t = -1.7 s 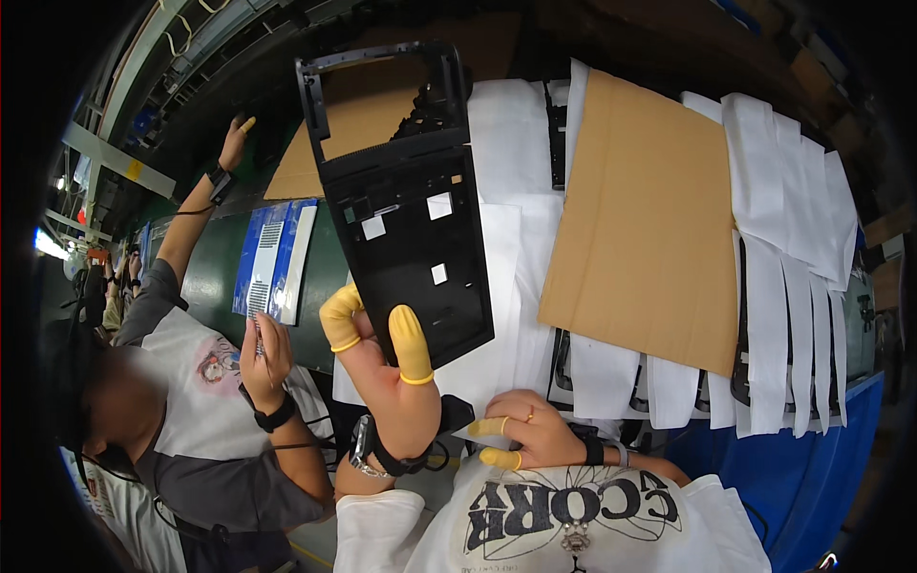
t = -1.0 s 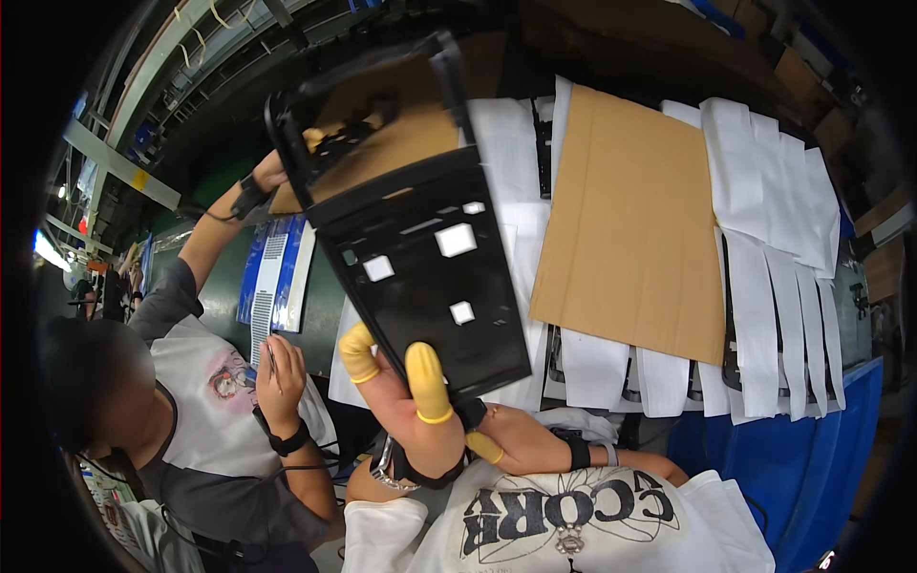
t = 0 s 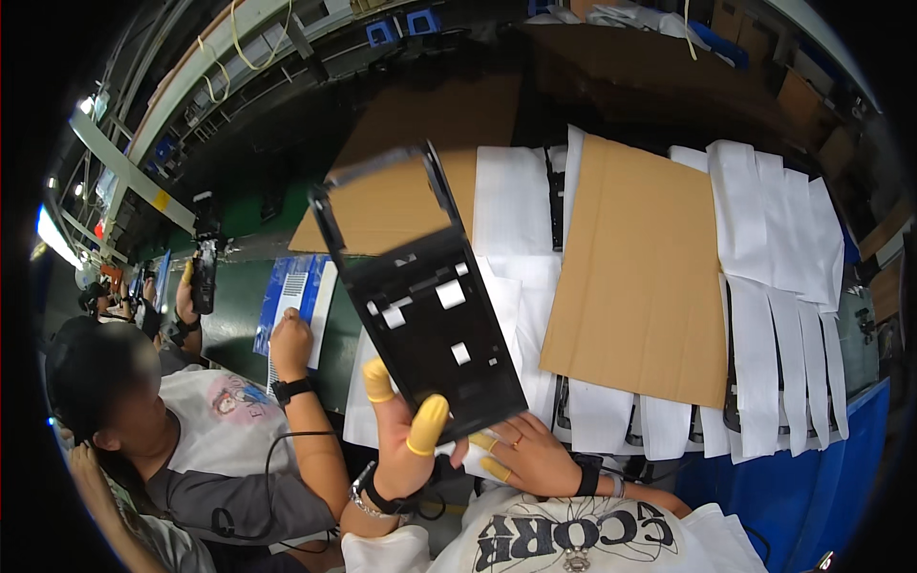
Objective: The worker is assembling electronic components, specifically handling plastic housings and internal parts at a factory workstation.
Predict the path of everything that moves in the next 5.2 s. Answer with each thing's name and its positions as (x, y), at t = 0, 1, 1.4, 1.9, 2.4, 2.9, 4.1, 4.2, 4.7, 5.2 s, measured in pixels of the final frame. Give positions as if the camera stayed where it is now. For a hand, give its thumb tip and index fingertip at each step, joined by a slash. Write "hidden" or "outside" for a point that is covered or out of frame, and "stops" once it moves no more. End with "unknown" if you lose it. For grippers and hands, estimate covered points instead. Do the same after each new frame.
black plastic housing: (423, 304) (433, 150) (408, 182) stops
black plastic housing: hidden hidden hidden (734, 204) (582, 230) (468, 308) (404, 315) (389, 325) (412, 338) (428, 305)
white foam wrapping sheet: (736, 211) (736, 211) (735, 197) (714, 194) (671, 313) (449, 353) (458, 391) stops
left hand: (434, 400)/(391, 334) (514, 170)/(488, 159) (748, 257)/(730, 231) (717, 242)/(696, 206) (523, 320)/(524, 263) (454, 402)/(429, 347) (394, 341)/(377, 326) (378, 340)/(363, 321) (372, 356)/(392, 313) (446, 388)/(397, 309)

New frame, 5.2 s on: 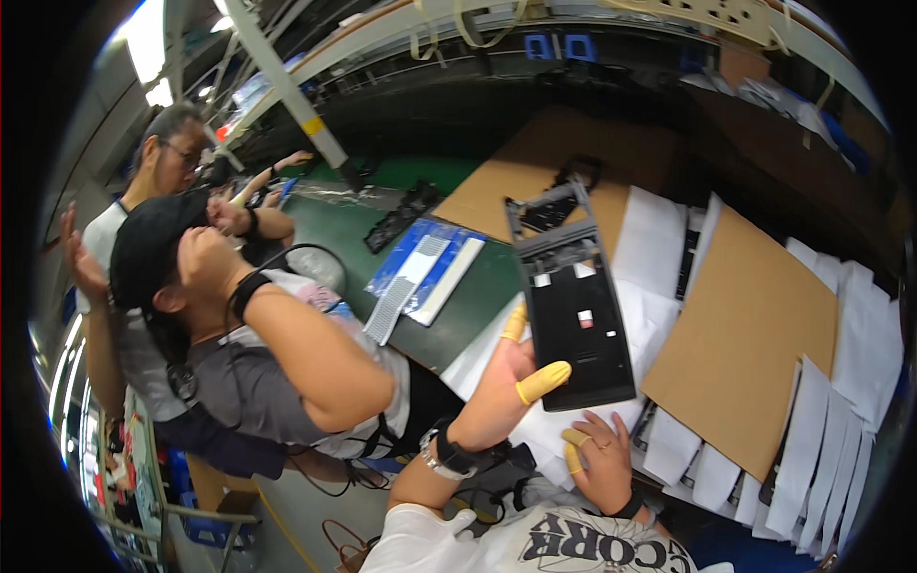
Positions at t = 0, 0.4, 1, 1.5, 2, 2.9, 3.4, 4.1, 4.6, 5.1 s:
black plastic housing: (573, 301) (571, 293) (584, 294) (594, 298) (596, 295) (562, 333) (596, 307) (582, 214) (588, 219) (588, 219)
white foam wrapping sheet: (800, 447) (800, 447) (800, 447) (800, 447) (800, 447) (800, 447) (800, 447) (800, 447) (797, 448) (813, 408)
left hand: (567, 373)/(540, 297) (586, 391)/(547, 303) (596, 397)/(558, 304) (546, 300)/(568, 277) (545, 286)/(573, 276) (573, 388)/(602, 381) (571, 320)/(577, 317) (566, 211)/(568, 190) (779, 412)/(803, 405) (760, 416)/(795, 371)
right hand: (570, 451)/(570, 438) (564, 454)/(564, 441) (562, 456)/(562, 441) (562, 454)/(561, 439) (562, 454)/(561, 441) (558, 464)/(560, 448) (559, 457)/(559, 442) (548, 451)/(552, 430) (536, 450)/(537, 419) (543, 452)/(544, 420)

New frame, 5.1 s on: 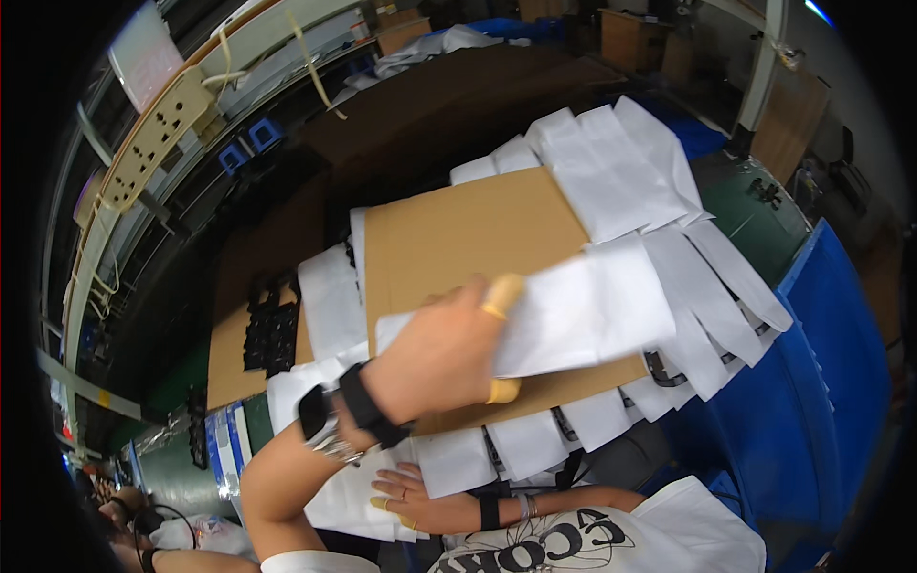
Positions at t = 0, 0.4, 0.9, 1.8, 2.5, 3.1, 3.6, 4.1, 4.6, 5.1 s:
black plastic housing: hidden (364, 343) (343, 416) (360, 446) (335, 480) (306, 470) (277, 457) (286, 418) (311, 317) (289, 341)
white foam wrapping sheet: (552, 315) (330, 345) (344, 429) (323, 458) stops
left hand: (500, 373)/(501, 302) (374, 369)/(357, 339) (350, 433)/(318, 420) (391, 496)/(341, 462) (315, 513)/(381, 476) unknown
right hand: (406, 518)/(378, 499) (408, 519)/(392, 505) (407, 510)/(401, 496) (410, 501)/(391, 479) (419, 505)/(409, 495) (419, 503)/(415, 496) (420, 505)/(409, 495) (418, 508)/(408, 500) (414, 502)/(403, 494) (402, 511)/(396, 489)

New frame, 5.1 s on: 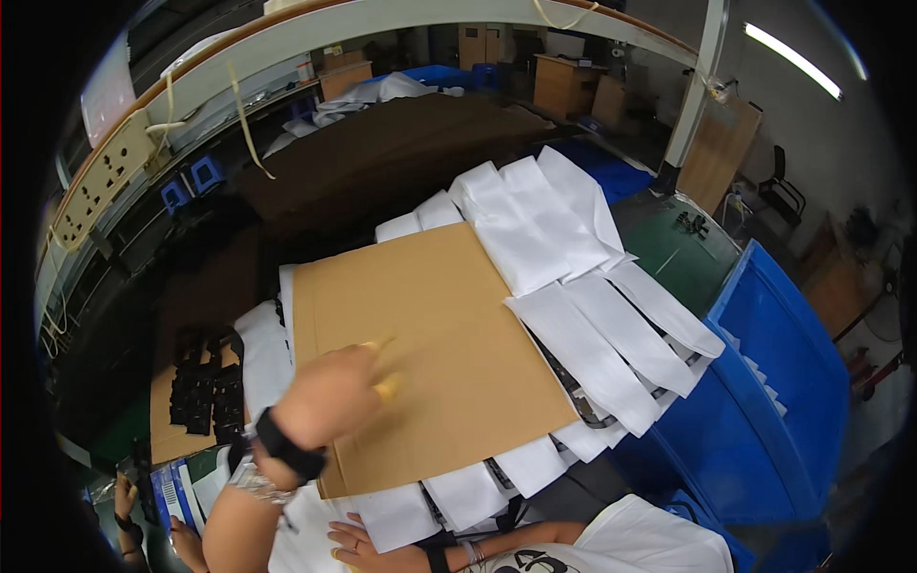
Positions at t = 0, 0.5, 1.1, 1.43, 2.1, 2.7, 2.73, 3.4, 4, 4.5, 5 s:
black plastic housing: (567, 381) (557, 426) (376, 452) (295, 520) (292, 522) (254, 566) (258, 567) (202, 533) (203, 531) (182, 560) (183, 557)
white foam wrapping sheet: (587, 355) (562, 385) (356, 426) (268, 527) (288, 513) stops
left hand: (387, 385)/(381, 340) (516, 387)/(532, 368) (360, 485)/(331, 431) (299, 544)/(277, 523) (336, 558)/(271, 526) outside/(319, 557) outside/(324, 558) (193, 550)/(201, 486) (222, 568)/(222, 490) outside/(240, 541) outside

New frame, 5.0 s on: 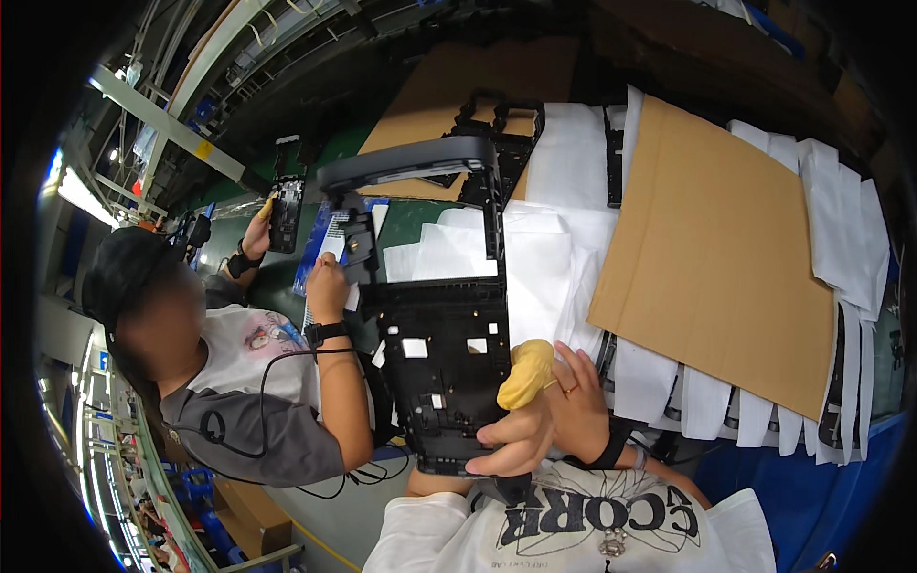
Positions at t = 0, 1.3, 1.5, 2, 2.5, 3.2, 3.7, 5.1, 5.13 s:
black plastic housing: (433, 315) (556, 152) (520, 137) hidden hidden (502, 146) stops
black plastic housing: hidden hidden hidden hidden (825, 280) (730, 264) (468, 294) (537, 303) (538, 303)
white foam wrapping sheet: (822, 211) (822, 211) (822, 211) (822, 211) (827, 216) (711, 234) (515, 319) (499, 301) (499, 301)
left hand: (467, 386)/(514, 411) (553, 179)/(553, 175) (530, 157)/(527, 156) (642, 307)/(651, 264) (808, 281)/(823, 250) (668, 297)/(669, 247) (417, 374)/(419, 321) (501, 407)/(498, 348) (502, 407)/(500, 347)
right hand: (541, 398)/(538, 376) (527, 399)/(526, 373) (523, 397)/(522, 367) (503, 390)/(511, 362) (536, 402)/(541, 373) (494, 405)/(490, 378) (518, 401)/(513, 368) (532, 408)/(521, 384) (533, 407)/(521, 384)

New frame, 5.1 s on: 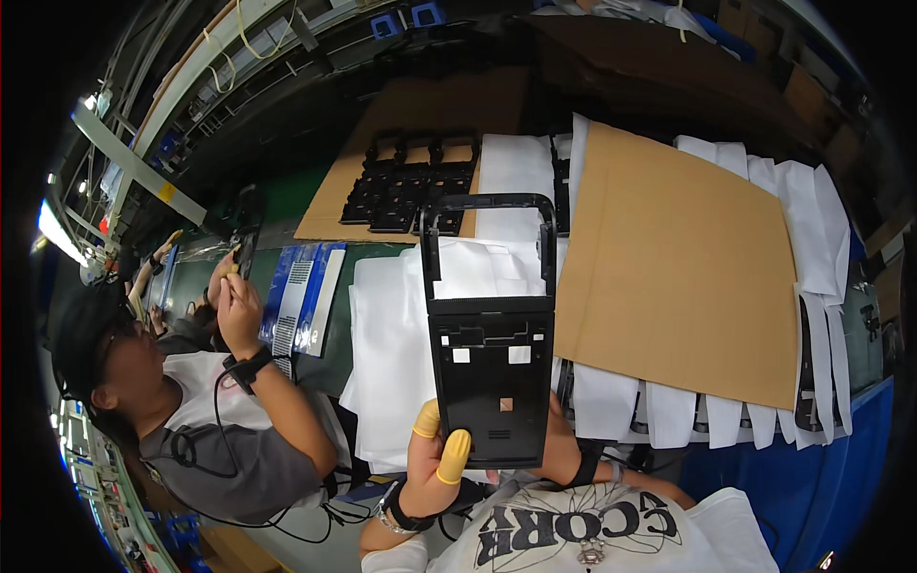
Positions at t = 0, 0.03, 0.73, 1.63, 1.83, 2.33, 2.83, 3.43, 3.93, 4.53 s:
black plastic housing: (490, 341) (491, 341) (426, 332) (425, 322) (434, 321) (426, 320) (366, 335) (395, 321) (459, 270) (479, 183)
left hand: (467, 443)/(457, 386) (468, 443)/(459, 386) (445, 414)/(416, 357) (458, 382)/(436, 349) (463, 380)/(441, 350) (439, 385)/(429, 349) (348, 400)/(354, 348) (343, 361)/(398, 333) (471, 337)/(443, 295) (480, 221)/(478, 220)
right hand: (500, 438)/(486, 416) (501, 437)/(486, 416) (511, 424)/(508, 395) (515, 415)/(507, 386) (514, 416)/(509, 385) (523, 419)/(510, 389) (511, 430)/(502, 403) (501, 433)/(490, 405) (495, 436)/(486, 409) (488, 437)/(478, 411)

